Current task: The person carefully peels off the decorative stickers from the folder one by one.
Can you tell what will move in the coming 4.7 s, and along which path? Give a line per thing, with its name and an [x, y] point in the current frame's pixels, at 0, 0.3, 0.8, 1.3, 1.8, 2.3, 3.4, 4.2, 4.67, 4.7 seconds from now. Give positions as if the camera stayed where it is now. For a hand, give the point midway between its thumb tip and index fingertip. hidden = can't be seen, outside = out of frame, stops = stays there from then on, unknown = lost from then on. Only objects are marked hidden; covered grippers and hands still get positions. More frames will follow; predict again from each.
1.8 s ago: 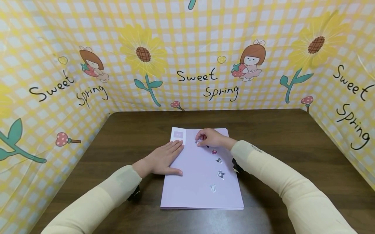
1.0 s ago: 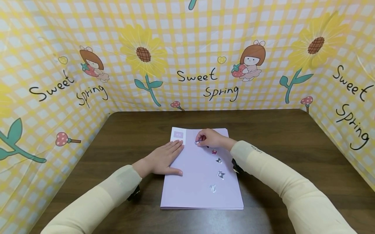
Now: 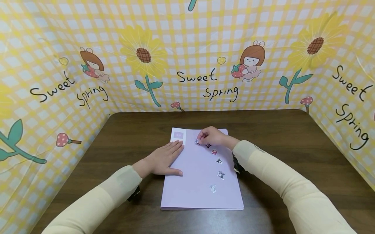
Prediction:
purple and white cartoon sticker: [197, 141] [199, 140] [204, 138] [208, 135] [216, 133] [226, 131] [237, 126] stops
right hand: [192, 141] [193, 139] [197, 137] [204, 134] [210, 133] [221, 130] [232, 126] stops

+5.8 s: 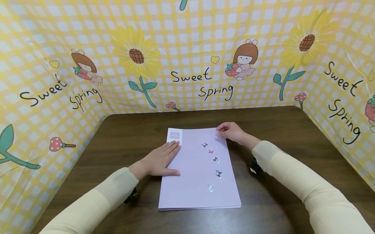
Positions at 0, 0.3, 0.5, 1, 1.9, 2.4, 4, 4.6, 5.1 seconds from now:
right hand: [210, 132] [203, 137] [200, 139] [197, 144] stops

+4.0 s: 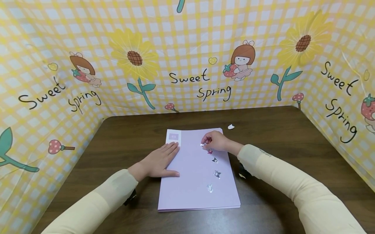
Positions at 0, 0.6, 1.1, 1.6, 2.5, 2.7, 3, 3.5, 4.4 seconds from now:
black and white cartoon sticker: [203, 145] [203, 145] [203, 145] [203, 144] [210, 140] [213, 138] [218, 134] [230, 128] [240, 125]
right hand: [196, 146] [196, 147] [196, 146] [197, 144] [204, 139] [207, 136] [211, 134] [224, 129] [233, 125]

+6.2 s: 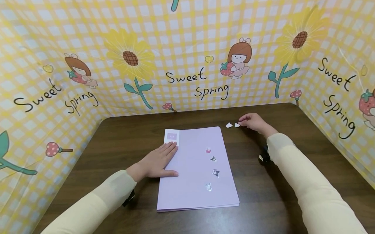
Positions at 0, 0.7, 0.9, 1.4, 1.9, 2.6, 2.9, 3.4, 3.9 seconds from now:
right hand: [232, 123] [212, 137] [208, 142] [202, 149] [201, 150] [201, 150] [201, 151] [202, 149] [205, 144]

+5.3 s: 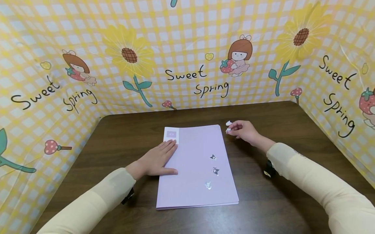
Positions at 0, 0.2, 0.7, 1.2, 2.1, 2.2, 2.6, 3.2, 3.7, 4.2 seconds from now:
pink and white cartoon sticker: [228, 131] [232, 129] [244, 124] stops
right hand: [222, 131] [225, 130] [237, 125] [240, 123] [240, 122] [239, 122] [239, 123] [239, 122] [233, 125] [218, 138]

